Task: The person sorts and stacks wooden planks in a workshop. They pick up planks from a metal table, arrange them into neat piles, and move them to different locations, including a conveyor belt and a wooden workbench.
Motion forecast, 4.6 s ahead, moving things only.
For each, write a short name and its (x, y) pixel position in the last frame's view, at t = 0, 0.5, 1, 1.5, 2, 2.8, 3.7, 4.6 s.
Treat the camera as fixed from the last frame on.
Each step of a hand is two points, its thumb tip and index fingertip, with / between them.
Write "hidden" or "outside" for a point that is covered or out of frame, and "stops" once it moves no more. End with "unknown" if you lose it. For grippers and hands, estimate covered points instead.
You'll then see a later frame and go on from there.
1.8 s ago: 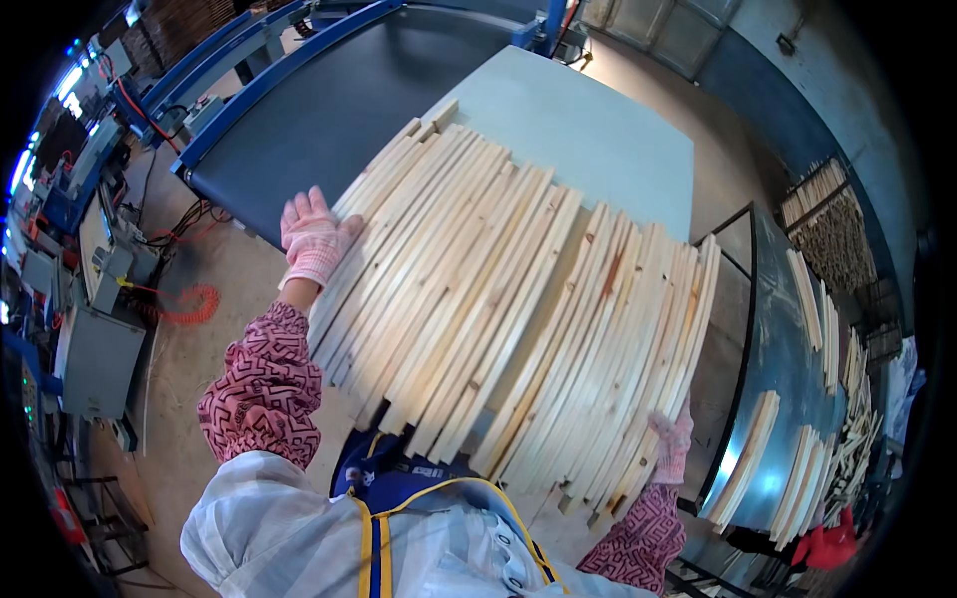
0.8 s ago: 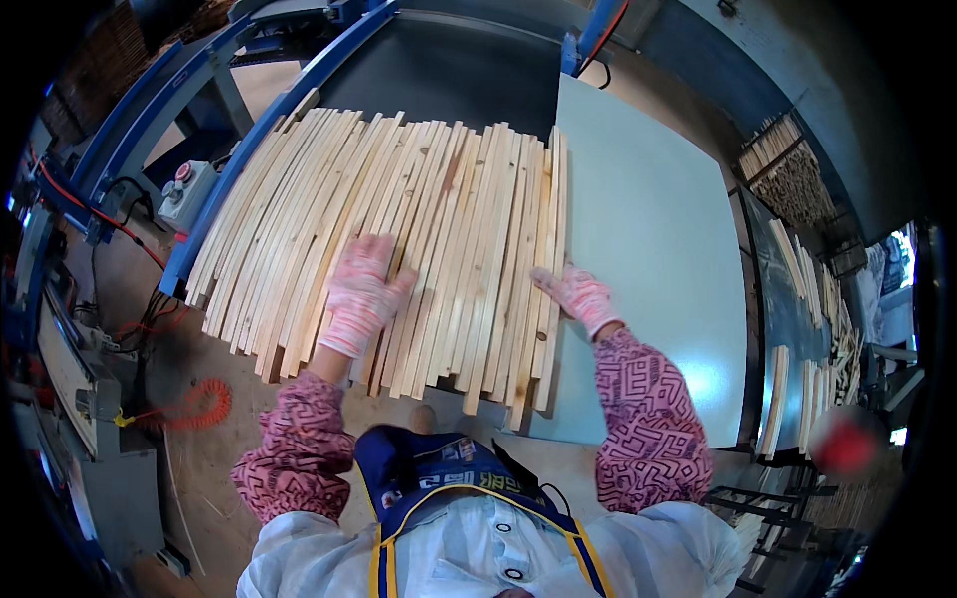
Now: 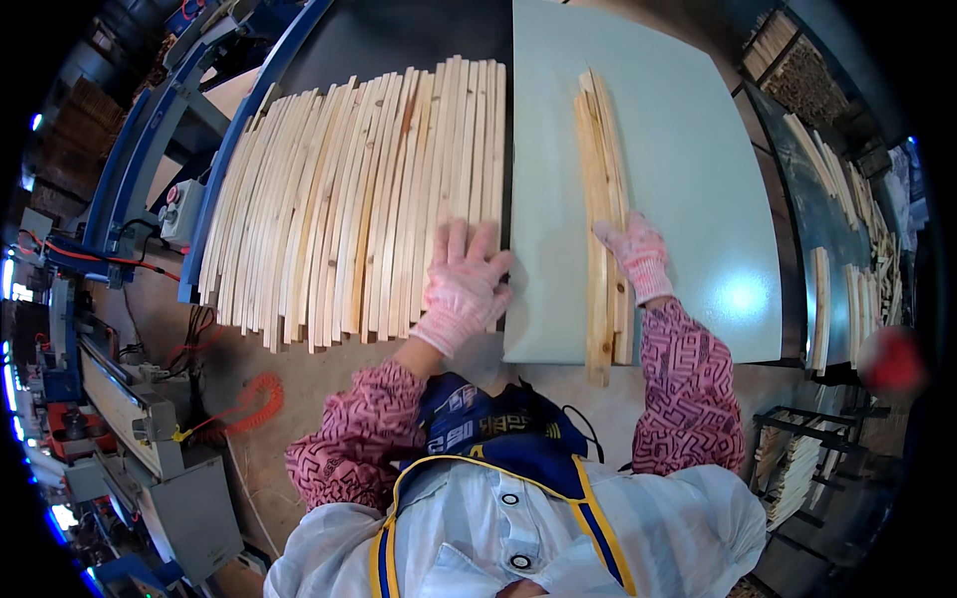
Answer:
large batch of pale wooden slats: (366, 202) (345, 208) (345, 208) (345, 208) (345, 208) hidden hidden hidden
small bundle of wooden slats: (606, 217) (610, 214) (627, 213) (558, 198) (497, 209) hidden hidden hidden
left hand: (508, 292)/(509, 255) (293, 238)/(271, 204) (190, 216)/(171, 200) (325, 226)/(306, 182) (525, 197)/(510, 151) (771, 342)/(778, 328) (762, 477)/(759, 478) (765, 506)/(759, 501)
right hand: (597, 227)/(634, 214) (596, 246)/(633, 230) (615, 260)/(655, 241) (541, 247)/(573, 237) (647, 472)/(658, 467) (693, 485)/(689, 487) (754, 511)/(745, 512) (756, 539)/(753, 539)

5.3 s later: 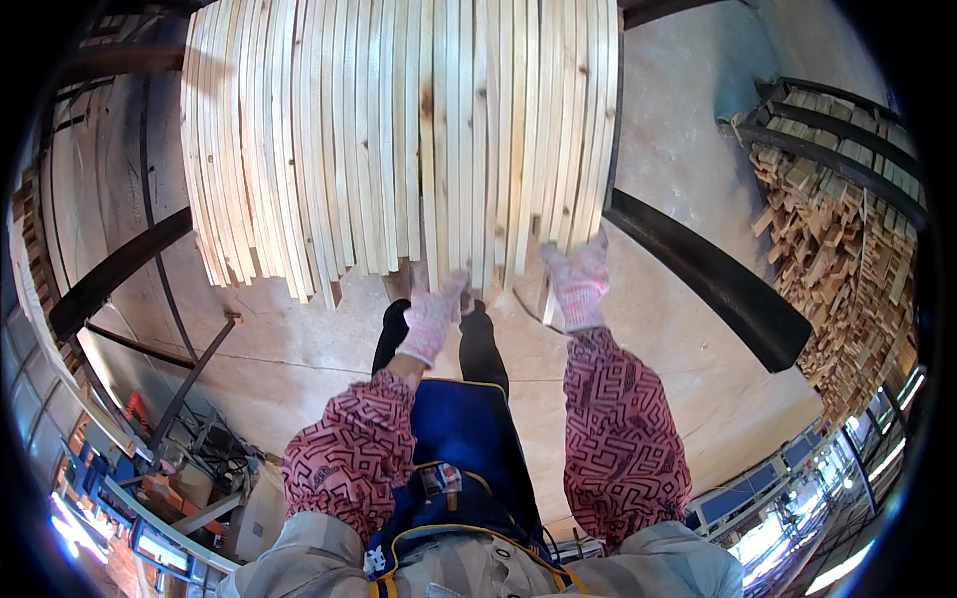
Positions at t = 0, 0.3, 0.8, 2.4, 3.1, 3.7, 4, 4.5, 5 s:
large stack of pale wooden slats: (401, 135) (400, 162) (375, 187) (285, 115) (313, 104) (387, 97) (394, 115) (360, 136) (269, 133)
left hand: (460, 276)/(456, 275) (450, 303)/(446, 285) (460, 344)/(430, 299) (351, 156)/(328, 128) (218, 153)/(201, 158) (267, 147)/(267, 135) (283, 181)/(295, 172) (262, 244)/(265, 243) (233, 254)/(232, 238)
right hand: (543, 250)/(587, 225) (579, 270)/(587, 243) (573, 285)/(581, 259) (439, 113)/(449, 114) (472, 110)/(465, 114) (592, 142)/(564, 146) unknown

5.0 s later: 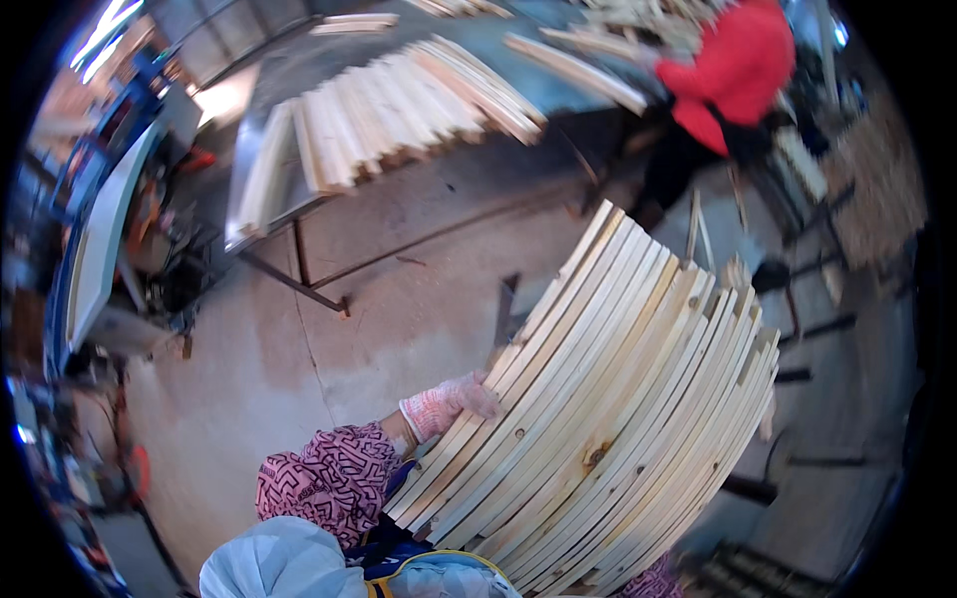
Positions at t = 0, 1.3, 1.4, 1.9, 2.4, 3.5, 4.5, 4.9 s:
small bundle of wooden slats: hidden (358, 232) (358, 232) (468, 317) (426, 219) hidden hidden hidden
large stack of pale wooden slats: (606, 411) (583, 381) (583, 384) (610, 395) (550, 304) (480, 233) (517, 264) (506, 261)
left hand: (482, 412)/(491, 402) (470, 333)/(468, 299) (484, 333)/(479, 287) (518, 391)/(504, 310) (444, 318)/(416, 253) (417, 227)/(419, 189) (572, 320)/(568, 265) (576, 327)/(574, 275)

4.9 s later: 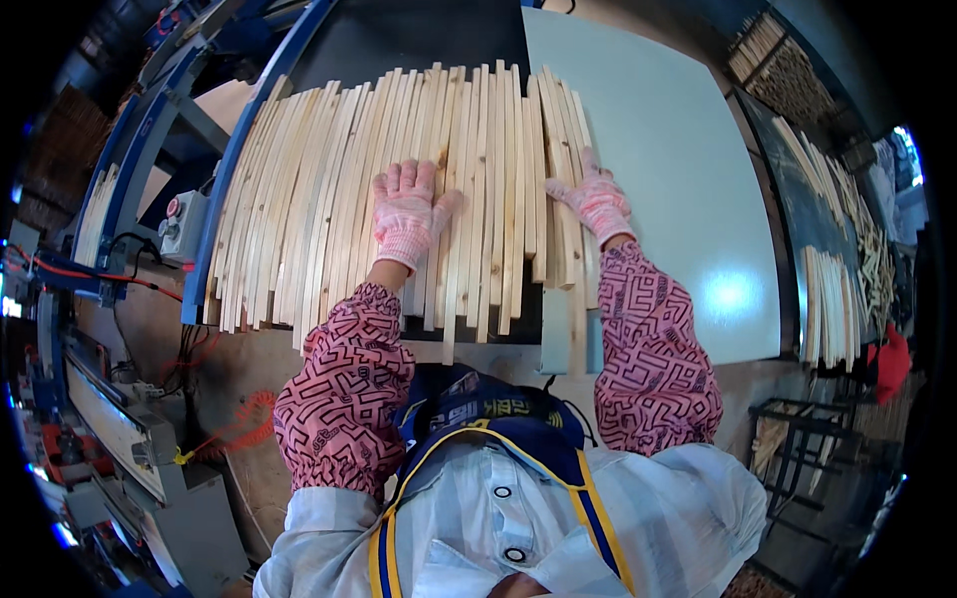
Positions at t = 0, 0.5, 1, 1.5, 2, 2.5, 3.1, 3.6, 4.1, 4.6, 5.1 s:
large stack of pale wooden slats: (381, 202) (379, 194) (378, 191) (377, 197) (389, 27) stops
small bundle of uneven wooden slats: (568, 194) (599, 193) (599, 193) (599, 193) (599, 193) (599, 193) (602, 204) (622, 250) (639, 338) stops
single wooden slat: hidden (532, 159) (535, 168) (567, 193) (678, 158) (638, 185) hidden hidden hidden hidden hidden
left hand: (452, 196)/(425, 165) (450, 194)/(422, 166) (454, 192)/(426, 162) (456, 196)/(433, 167) (258, 195)/(229, 178) unknown
right hand: (552, 186)/(596, 152) (516, 251)/(553, 208) (539, 263)/(562, 208) (587, 294)/(594, 257) (699, 271)/(707, 249) (663, 280)/(670, 262) (628, 250)/(624, 229) (618, 282)/(614, 263) (558, 436)/(550, 413) (539, 535)/(531, 523) (542, 573)/(536, 565)

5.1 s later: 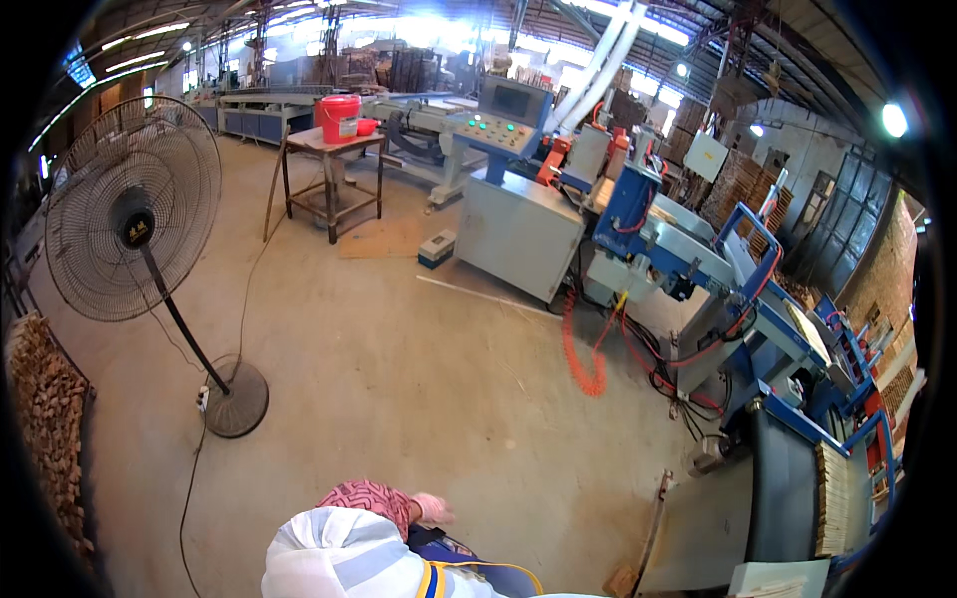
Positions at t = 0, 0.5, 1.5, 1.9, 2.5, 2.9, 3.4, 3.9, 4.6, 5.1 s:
left hand: (449, 520)/(446, 512) (286, 397)/(282, 399) (286, 309)/(285, 314) (304, 249)/(301, 253) (325, 281)/(329, 286) (360, 302)/(363, 307) (443, 368)/(445, 372) (509, 489)/(517, 489) outside unknown
right hand: (494, 559)/(498, 557) (413, 456)/(416, 454) (373, 265)/(374, 268) (388, 280)/(387, 284) (386, 308)/(384, 312) (395, 407)/(396, 413) unknown

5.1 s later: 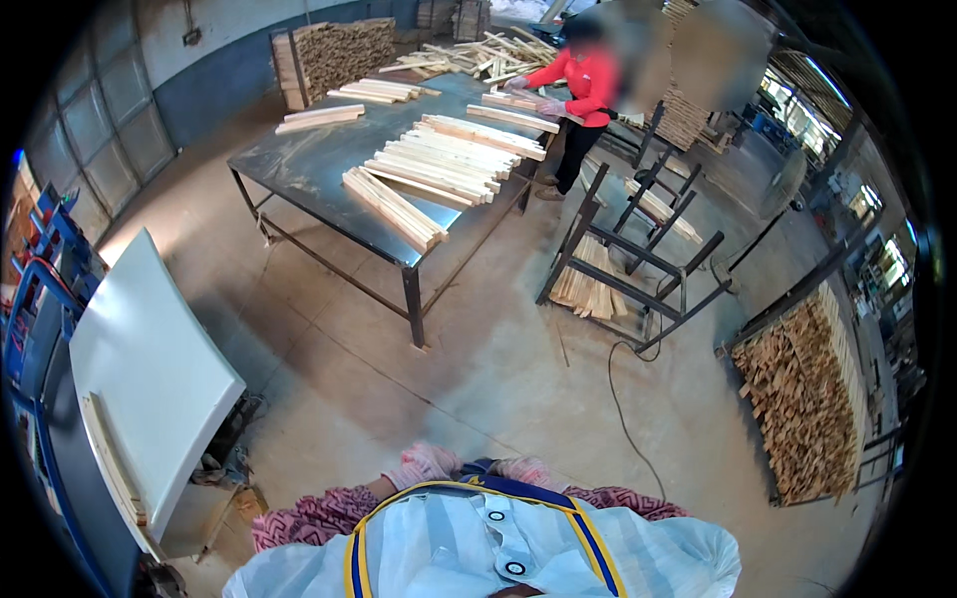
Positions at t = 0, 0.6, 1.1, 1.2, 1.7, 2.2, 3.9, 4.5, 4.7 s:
narrow bundle of pale slats: (393, 206) (393, 206) (394, 205) (390, 208) (403, 199) (403, 173) hidden hidden hidden
wide row of pale wooden slats: (449, 160) (449, 160) (458, 142) (452, 144) (448, 158) (457, 144) (480, 58) stops
thick bundle of wooden slats: hidden (489, 136) (489, 136) (489, 136) (477, 135) (480, 136) (435, 76) (430, 88) (410, 107)
left hand: (447, 482)/(449, 475) (503, 318)/(490, 318) (424, 222)/(394, 222) (418, 219)/(385, 220) (442, 207)/(409, 207) (444, 192)/(419, 180) (478, 102)/(445, 95) (481, 95)/(461, 107) (463, 105)/(444, 119)
right hand: (492, 485)/(490, 477) (547, 298)/(542, 298) (496, 170)/(492, 172) (486, 157)/(484, 160) (503, 144)/(509, 135) (487, 141)/(490, 132) (469, 82)/(466, 80) (453, 82)/(447, 89) (431, 96)/(429, 103)

